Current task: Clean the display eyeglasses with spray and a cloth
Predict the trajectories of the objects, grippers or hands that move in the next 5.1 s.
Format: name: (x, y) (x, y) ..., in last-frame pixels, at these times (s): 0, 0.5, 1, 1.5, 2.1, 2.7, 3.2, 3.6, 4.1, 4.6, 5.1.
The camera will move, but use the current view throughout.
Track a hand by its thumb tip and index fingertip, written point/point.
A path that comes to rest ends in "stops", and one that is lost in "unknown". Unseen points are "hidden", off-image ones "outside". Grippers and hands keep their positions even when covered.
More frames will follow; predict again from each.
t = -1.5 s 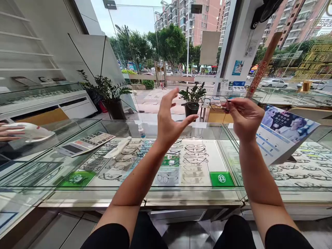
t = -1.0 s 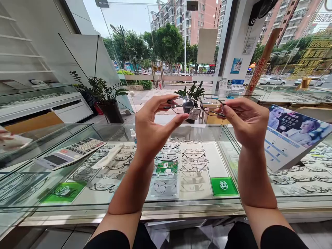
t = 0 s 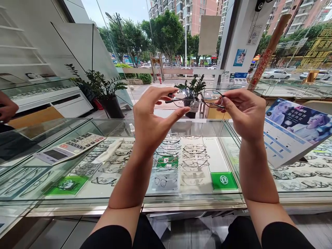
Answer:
dark-framed eyeglasses: (197, 100) (203, 110) (201, 121) (201, 133) (196, 137) (196, 138) hidden hidden hidden (173, 138) (173, 138)
thin rose-gold eyeglasses: hidden hidden hidden hidden hidden hidden hidden (206, 129) (198, 136) (198, 136) (195, 135)
left hand: (193, 109)/(179, 92) (193, 103)/(187, 107) (201, 115)/(197, 120) (197, 134)/(196, 135) (193, 140)/(195, 140) (194, 137)/(194, 139) (194, 136)/(193, 139) (198, 131)/(205, 129) (198, 139)/(196, 138) (199, 138)/(196, 140) (197, 137)/(193, 140)
right hand: (221, 99)/(220, 99) (220, 109)/(218, 110) (202, 133)/(198, 133) (221, 125)/(226, 134) (216, 126)/(222, 135) (214, 127)/(222, 135) (215, 128)/(223, 135) (203, 132)/(206, 137) (197, 140)/(203, 143) (199, 140)/(204, 142) (210, 129)/(210, 131)

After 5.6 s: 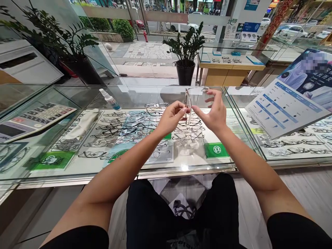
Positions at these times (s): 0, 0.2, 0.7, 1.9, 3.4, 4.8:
thin rose-gold eyeglasses: (189, 105) (190, 106) (186, 103) (195, 99) (204, 95) (193, 106)
small spray bottle: (110, 100) (110, 100) (110, 100) (110, 100) (165, 94) (174, 111)
left hand: (191, 108)/(186, 112) (193, 110)/(187, 113) (188, 105)/(183, 109) (181, 100)/(181, 99) (170, 95)/(168, 88) (180, 99)/(174, 121)
right hand: (194, 105)/(205, 90) (191, 107)/(203, 90) (202, 108)/(201, 88) (188, 112)/(184, 107) (197, 101)/(193, 100) (191, 114)/(183, 117)

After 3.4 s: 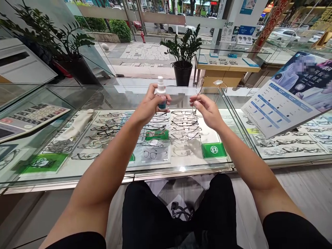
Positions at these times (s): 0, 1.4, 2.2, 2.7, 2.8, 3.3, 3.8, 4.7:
thin rose-gold eyeglasses: (200, 95) (188, 106) (195, 96) (194, 97) (194, 97) (195, 97) (198, 95) (200, 95)
small spray bottle: (161, 94) (170, 111) (139, 85) (124, 98) stops
beige cleaning cloth: (79, 125) (79, 125) (79, 125) (79, 125) (79, 125) (79, 125) (85, 121) hidden
left hand: (167, 96)/(165, 89) (176, 99)/(170, 122) (147, 87)/(144, 90) (130, 102)/(126, 98) (130, 103)/(125, 99) (133, 106)/(124, 100) (92, 110)/(88, 102) unknown
right hand: (194, 101)/(189, 101) (187, 115)/(180, 117) (194, 103)/(186, 104) (193, 105)/(186, 105) (193, 105)/(186, 105) (193, 105)/(186, 105) (196, 102)/(189, 102) (198, 100)/(191, 101)

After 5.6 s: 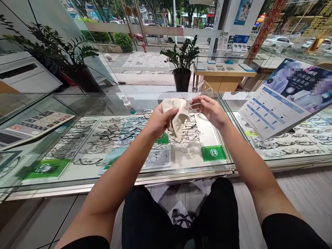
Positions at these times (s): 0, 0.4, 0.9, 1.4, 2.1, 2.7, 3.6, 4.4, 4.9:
thin rose-gold eyeglasses: (201, 97) (198, 99) (193, 100) (193, 101) (193, 99) (193, 102) (192, 103) stops
beige cleaning cloth: (176, 118) (182, 119) (187, 123) (186, 125) (183, 125) (185, 125) (186, 127) (183, 125) (182, 124)
left hand: (181, 108)/(177, 105) (180, 104)/(182, 109) (186, 110)/(190, 116) (186, 111)/(189, 117) (193, 118)/(191, 114) (193, 121)/(191, 116) (194, 122)/(190, 123) (193, 117)/(187, 117) (188, 111)/(184, 116)
right hand: (199, 100)/(194, 101) (201, 98)/(196, 101) (195, 105)/(188, 108) (191, 109)/(186, 111) (192, 107)/(187, 107) (192, 107)/(186, 108) (192, 107)/(184, 109) (189, 109)/(179, 108) (185, 114)/(175, 111)

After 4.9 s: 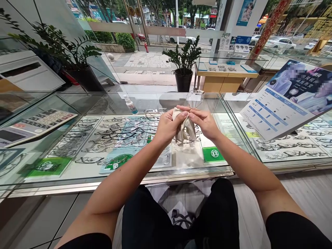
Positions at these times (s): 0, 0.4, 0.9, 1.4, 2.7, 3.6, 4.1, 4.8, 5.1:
thin rose-gold eyeglasses: (193, 105) (194, 104) (193, 104) (192, 104) (184, 109) stops
beige cleaning cloth: (184, 124) (185, 125) (188, 122) (184, 124) (179, 117) (180, 121) (182, 119) (179, 121) (178, 122)
left hand: (190, 112)/(186, 116) (183, 108)/(184, 118) (194, 121)/(193, 116) (194, 116)/(190, 114) (178, 102)/(180, 113) (191, 118)/(182, 114) (183, 107)/(184, 110) (192, 118)/(181, 115) (186, 109)/(180, 115)
right hand: (187, 114)/(178, 111) (190, 113)/(180, 111) (194, 108)/(189, 108) (190, 112)/(187, 112) (187, 117)/(187, 121) (186, 124)/(188, 129) (190, 118)/(190, 123) (185, 123)/(185, 128) (185, 124)/(187, 129)

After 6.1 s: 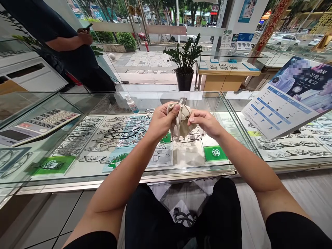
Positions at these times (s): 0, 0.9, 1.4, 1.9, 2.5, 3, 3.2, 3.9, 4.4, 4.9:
thin rose-gold eyeglasses: (186, 111) (184, 109) (193, 97) (202, 101) (195, 58) (192, 78) (194, 79) (202, 41) (167, 34) (174, 18)
beige cleaning cloth: (181, 120) (180, 119) (176, 117) (171, 122) (115, 36) (116, 43) (117, 45) (118, 54) (103, 41) (105, 40)
left hand: (185, 106)/(181, 113) (192, 116)/(183, 112) (169, 95)/(172, 105) (177, 102)/(170, 121) (152, 32)/(155, 22) (182, 92)/(175, 60) (184, 91)/(174, 60) (169, 73)/(148, 26) (161, 58)/(132, 20) (160, 46)/(136, 10)
right hand: (188, 120)/(190, 125) (187, 120)/(188, 126) (196, 110)/(196, 115) (207, 99)/(206, 104) (205, 59)/(211, 74) (195, 70)/(207, 87) (195, 71)/(207, 88) (238, 11)/outside (193, 58)/(200, 17) (195, 53)/(202, 9)

